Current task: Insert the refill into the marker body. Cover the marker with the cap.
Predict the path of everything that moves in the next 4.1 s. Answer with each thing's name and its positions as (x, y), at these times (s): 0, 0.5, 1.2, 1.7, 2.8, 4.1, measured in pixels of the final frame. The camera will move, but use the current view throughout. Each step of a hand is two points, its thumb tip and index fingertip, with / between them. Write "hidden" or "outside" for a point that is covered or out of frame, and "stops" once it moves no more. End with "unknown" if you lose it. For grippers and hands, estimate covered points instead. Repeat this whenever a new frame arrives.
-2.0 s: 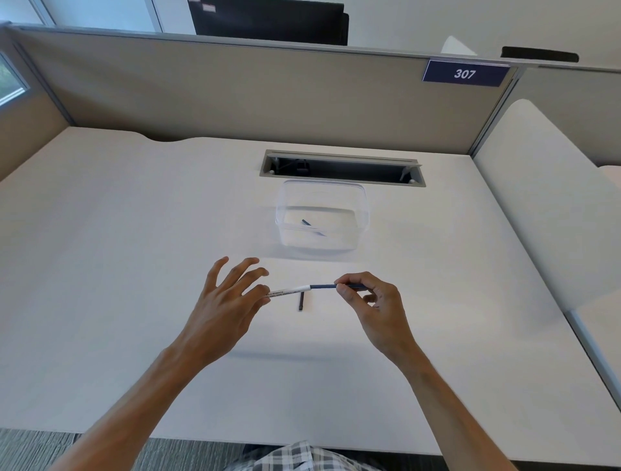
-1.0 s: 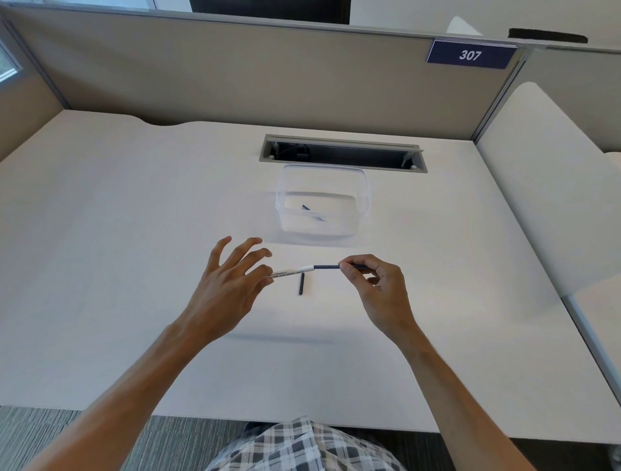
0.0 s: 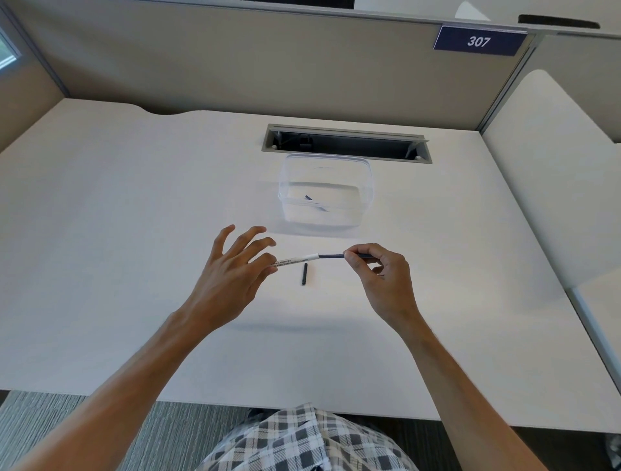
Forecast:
black end cap: (305, 274) (305, 274) (305, 274) (305, 274) (305, 274) (326, 245)
right hand: (349, 253)/(346, 257) (350, 252)/(346, 257) (344, 253)/(340, 256) (338, 251)/(347, 244) (319, 269)/(317, 265) (335, 253)/(331, 252)

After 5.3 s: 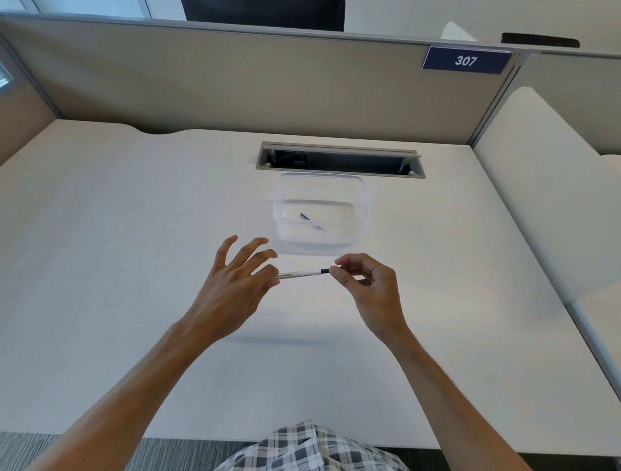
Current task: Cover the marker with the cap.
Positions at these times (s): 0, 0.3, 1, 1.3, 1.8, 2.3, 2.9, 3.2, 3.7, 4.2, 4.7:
white marker body: (292, 276) (292, 274) (298, 273) (301, 273) (296, 276) (300, 275) (298, 275) (303, 270) stops
black end cap: (326, 271) (328, 268) (331, 269) (335, 269) (331, 273) (335, 273) (332, 271) (337, 267) (335, 263) (339, 270) (336, 266)
left hand: (271, 277)/(269, 276) (272, 276)/(268, 276) (278, 274)/(275, 273) (281, 274)/(278, 271) (276, 276)/(272, 274) (279, 274)/(275, 273) stops
right hand: (333, 270)/(335, 268) (335, 272)/(334, 267) (338, 269)/(334, 274) (341, 263)/(336, 275) (339, 273)/(336, 277) (341, 265)/(336, 277) (342, 268)/(337, 272) (346, 261)/(338, 272) (340, 263)/(339, 264) (345, 261)/(341, 281) (342, 267)/(338, 267)

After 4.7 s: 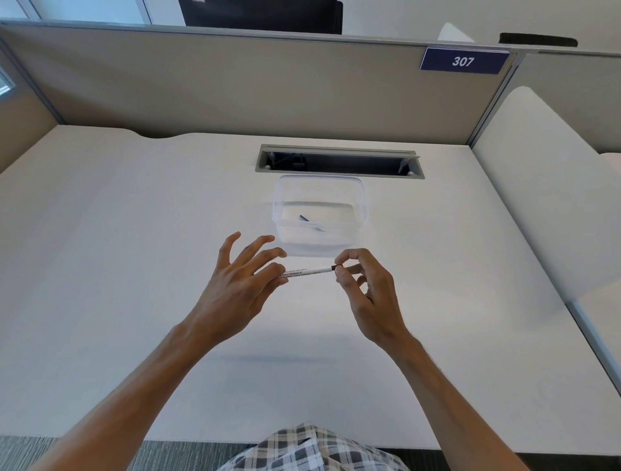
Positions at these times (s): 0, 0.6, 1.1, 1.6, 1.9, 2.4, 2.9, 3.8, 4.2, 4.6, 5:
black end cap: (334, 267) (336, 268) (344, 256) (339, 262) hidden hidden hidden (331, 266) (332, 264) (333, 262) hidden
right hand: (340, 267)/(337, 268) (344, 263)/(338, 271) (350, 246)/(324, 260) (348, 255)/(339, 276) (346, 256)/(351, 281) (343, 254)/(352, 288) (340, 263)/(337, 274) (338, 265)/(333, 266) (338, 263)/(335, 279) (335, 264)/(331, 268) (333, 267)/(334, 286)

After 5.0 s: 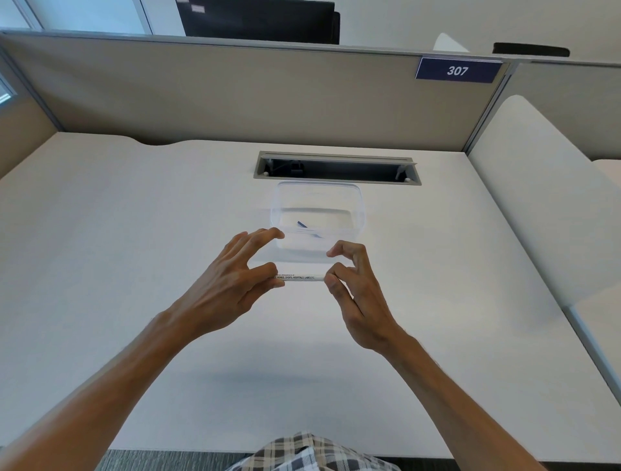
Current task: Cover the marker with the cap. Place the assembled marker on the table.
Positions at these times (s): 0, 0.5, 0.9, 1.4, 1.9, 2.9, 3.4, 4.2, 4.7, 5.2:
white marker body: (293, 278) (293, 276) (294, 277) (293, 277) (295, 275) (333, 282) (326, 297) hidden hidden hidden
black end cap: hidden hidden hidden hidden hidden (350, 238) (340, 253) hidden hidden hidden
left hand: (280, 275)/(267, 281) (279, 275)/(268, 279) (280, 276)/(270, 280) (278, 273)/(263, 271) (282, 275)/(269, 280) (268, 301)/(257, 288) (264, 313)/(254, 287) stops
right hand: (330, 274)/(331, 292) (330, 270)/(328, 281) (333, 274)/(331, 284) (326, 274)/(339, 298) (319, 263)/(314, 271) (347, 246)/(331, 244) (338, 243)/(342, 270) (323, 265)/(326, 287) stops

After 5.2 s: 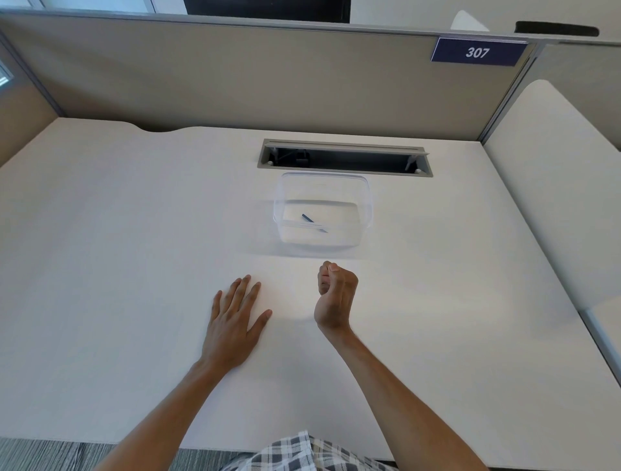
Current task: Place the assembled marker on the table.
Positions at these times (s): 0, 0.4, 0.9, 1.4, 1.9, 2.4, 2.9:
white marker body: hidden hidden (328, 290) (338, 293) (323, 312) (309, 317) (310, 316)
black end cap: hidden hidden (346, 269) (372, 312) (340, 337) (314, 358) (306, 356)
right hand: (330, 266)/(332, 287) (329, 266)/(333, 285) (338, 267)/(323, 276) (342, 300)/(342, 298) (326, 324)/(332, 328) (308, 315)/(321, 327) (309, 306)/(319, 319)

